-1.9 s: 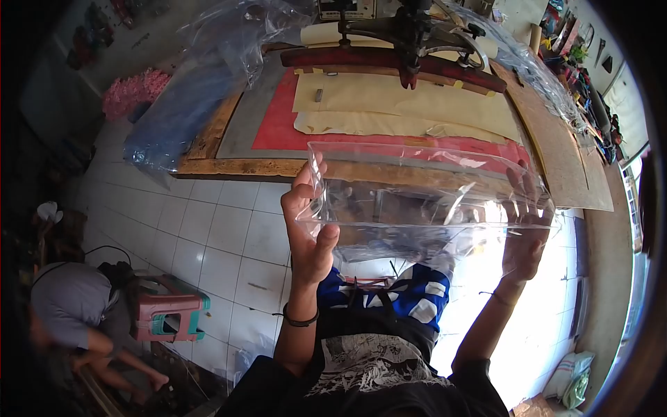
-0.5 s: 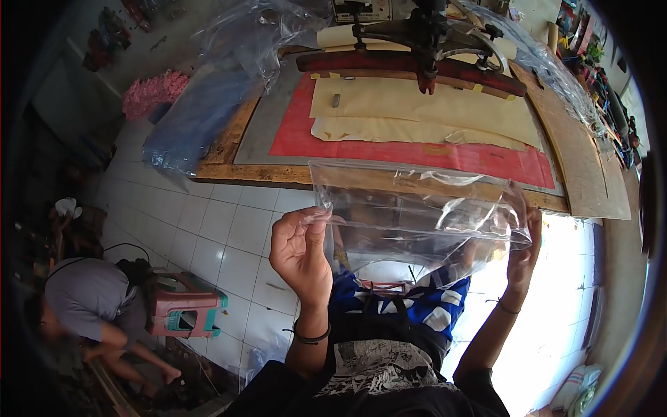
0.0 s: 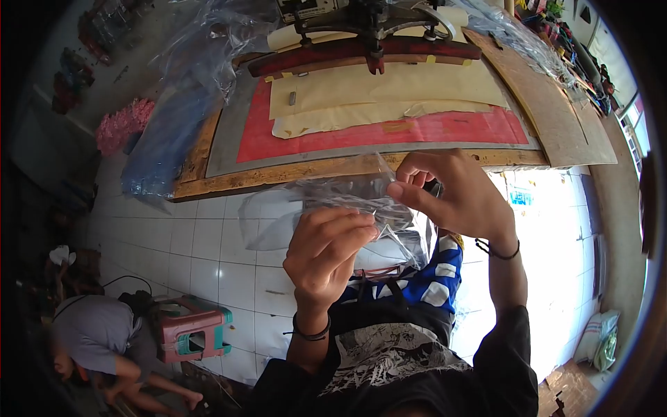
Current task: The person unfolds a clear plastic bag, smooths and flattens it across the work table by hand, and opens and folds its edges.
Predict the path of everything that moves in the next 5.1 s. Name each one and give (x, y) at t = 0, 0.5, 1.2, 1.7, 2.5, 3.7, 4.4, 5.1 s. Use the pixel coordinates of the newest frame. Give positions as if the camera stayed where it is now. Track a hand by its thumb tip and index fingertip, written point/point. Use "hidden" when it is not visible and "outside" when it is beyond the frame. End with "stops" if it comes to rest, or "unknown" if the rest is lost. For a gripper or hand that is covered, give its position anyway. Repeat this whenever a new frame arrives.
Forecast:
clear plastic bag: (344, 208) (388, 242) (394, 247) (396, 243) (406, 242) (419, 145) (405, 164) (407, 166)
left hand: (369, 231)/(371, 226) (393, 250)/(394, 246) (395, 269)/(393, 259) (389, 249)/(388, 241) (381, 209)/(376, 207) (320, 84)/(318, 91) (426, 266)/(414, 226) (415, 224)/(415, 188)
right hand: (394, 191)/(407, 186) (393, 170)/(405, 177) (392, 195)/(413, 201) (412, 289)/(398, 225) (405, 222)/(408, 194) (507, 136)/(504, 133) (487, 122)/(480, 113) (450, 277)/(444, 245)

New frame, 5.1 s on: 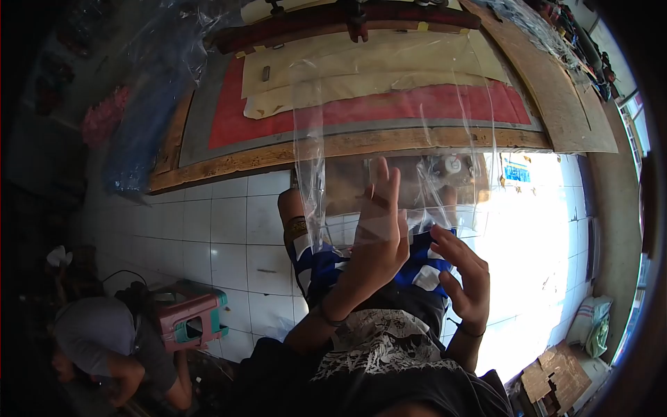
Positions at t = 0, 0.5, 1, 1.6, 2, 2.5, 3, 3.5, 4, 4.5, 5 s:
clear plastic bag: (394, 148) (403, 137) (405, 136) (393, 194) (400, 203) (397, 173) (395, 148) (385, 147) (392, 150) (481, 125) (474, 108)
left hand: (403, 214)/(404, 174) (341, 155)/(341, 115) (368, 145)/(354, 100) (306, 163)/(279, 109) (268, 155)/(239, 109) (331, 112)/(306, 79) (352, 96)/(326, 74) (312, 69)/(290, 59) (364, 109)/(323, 78) (474, 85)/(447, 40) (472, 88)/(449, 53)
right hand: (441, 274)/(436, 239) (475, 263)/(476, 251) (426, 113)/(436, 85) (508, 182)/(515, 119) (513, 174)/(523, 122) (477, 108)/(476, 75) (427, 103)/(427, 91) (413, 103)/(420, 83) (413, 121)/(424, 95) (537, 88)/(543, 69) (481, 91)/(493, 69)

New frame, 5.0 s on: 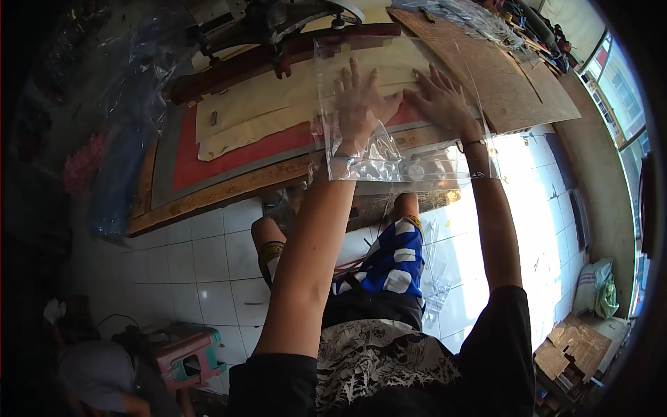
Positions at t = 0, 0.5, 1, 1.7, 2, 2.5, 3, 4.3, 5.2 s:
clear plastic bag: (404, 113) (398, 111) (396, 110) (390, 125) (391, 120) (389, 124) (390, 126) (444, 218) (478, 212)
left hand: (397, 95)/(372, 67) (387, 87)/(363, 69) (360, 77)/(328, 56) (353, 89)/(331, 70) (355, 88)/(326, 78) (356, 85)/(324, 71) (385, 118)/(351, 83) (384, 164)/(386, 164) (384, 163)/(378, 144)
right hand: (407, 95)/(420, 71) (416, 80)/(412, 64) (421, 92)/(418, 78) (404, 101)/(396, 85) (397, 107)/(384, 95) (393, 107)/(377, 95) (397, 87)/(389, 61) (484, 222)/(444, 170) (532, 127)/(465, 90)

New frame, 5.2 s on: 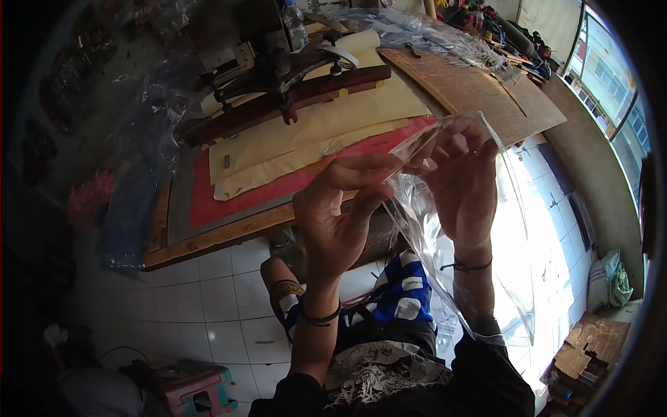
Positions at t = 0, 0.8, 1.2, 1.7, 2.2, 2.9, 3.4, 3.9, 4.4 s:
clear plastic bag: (464, 219) (403, 182) (394, 173) (382, 179) (396, 159) (382, 175) (377, 189) (372, 190) (380, 188)
left hand: (387, 191)/(381, 177) (350, 161)/(343, 184) (327, 147)/(330, 173) (304, 147)/(308, 175) (310, 144)/(312, 171) (316, 144)/(302, 147) (365, 156)/(352, 117) (363, 157)/(347, 122) (376, 148)/(368, 115)
right hand: (500, 145)/(444, 126) (334, 132)/(335, 117) (403, 136)/(400, 119) (422, 270)/(404, 235) (561, 116)/(541, 143) (429, 119)/(445, 93) (409, 138)/(414, 104) (409, 139)/(412, 110) (382, 143)/(383, 113)

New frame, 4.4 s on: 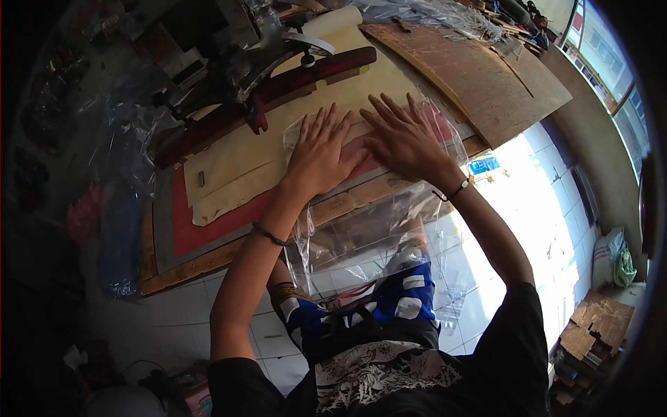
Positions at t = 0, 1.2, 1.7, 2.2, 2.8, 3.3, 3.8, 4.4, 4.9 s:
clear plastic bag: (370, 198) (349, 245) (305, 262) (296, 311) (281, 317) (277, 328) (268, 305) (295, 326) (305, 331)
left hand: (363, 151)/(351, 111) (338, 202)/(322, 165) (260, 270)/(258, 264) (268, 327)/(271, 287) (230, 296)/(239, 289) (213, 294)/(227, 288) (185, 283)/(200, 283) (260, 307)/(275, 309) (292, 318)/(287, 313)
right hand: (369, 146)/(369, 109) (403, 174)/(403, 146) (353, 218)/(367, 187) (296, 265)/(291, 262) (315, 312)/(307, 306) (316, 340)/(305, 323) (356, 263)/(340, 250) (353, 300)/(333, 296) (366, 313)/(363, 294)

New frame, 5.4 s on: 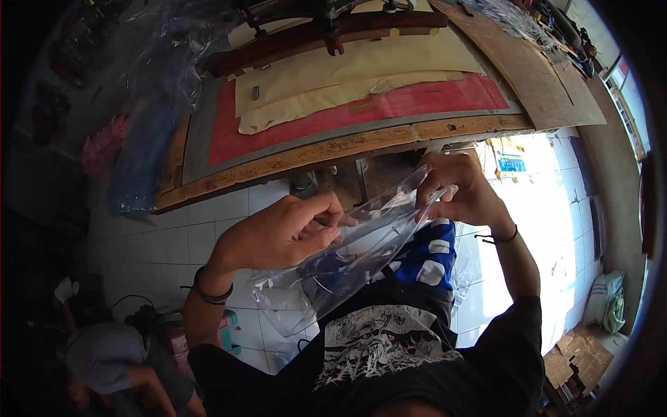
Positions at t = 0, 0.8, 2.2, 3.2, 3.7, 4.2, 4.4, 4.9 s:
clear plastic bag: (349, 250) (378, 216) (376, 223) (380, 221) (375, 209) (374, 187) (375, 187) (381, 177)
left hand: (339, 230)/(338, 227) (357, 212)/(357, 201) (364, 205)/(369, 202) (368, 205)/(371, 191) (317, 214)/(317, 205) (302, 225)/(295, 197) (303, 231)/(293, 206) (323, 232)/(304, 205)
right hand: (418, 225)/(420, 206) (415, 157)/(417, 150) (399, 192)/(416, 182) (398, 171)/(396, 164) (458, 125)/(455, 121) (491, 111)/(480, 111) (497, 108)/(484, 108) (523, 98)/(506, 105)

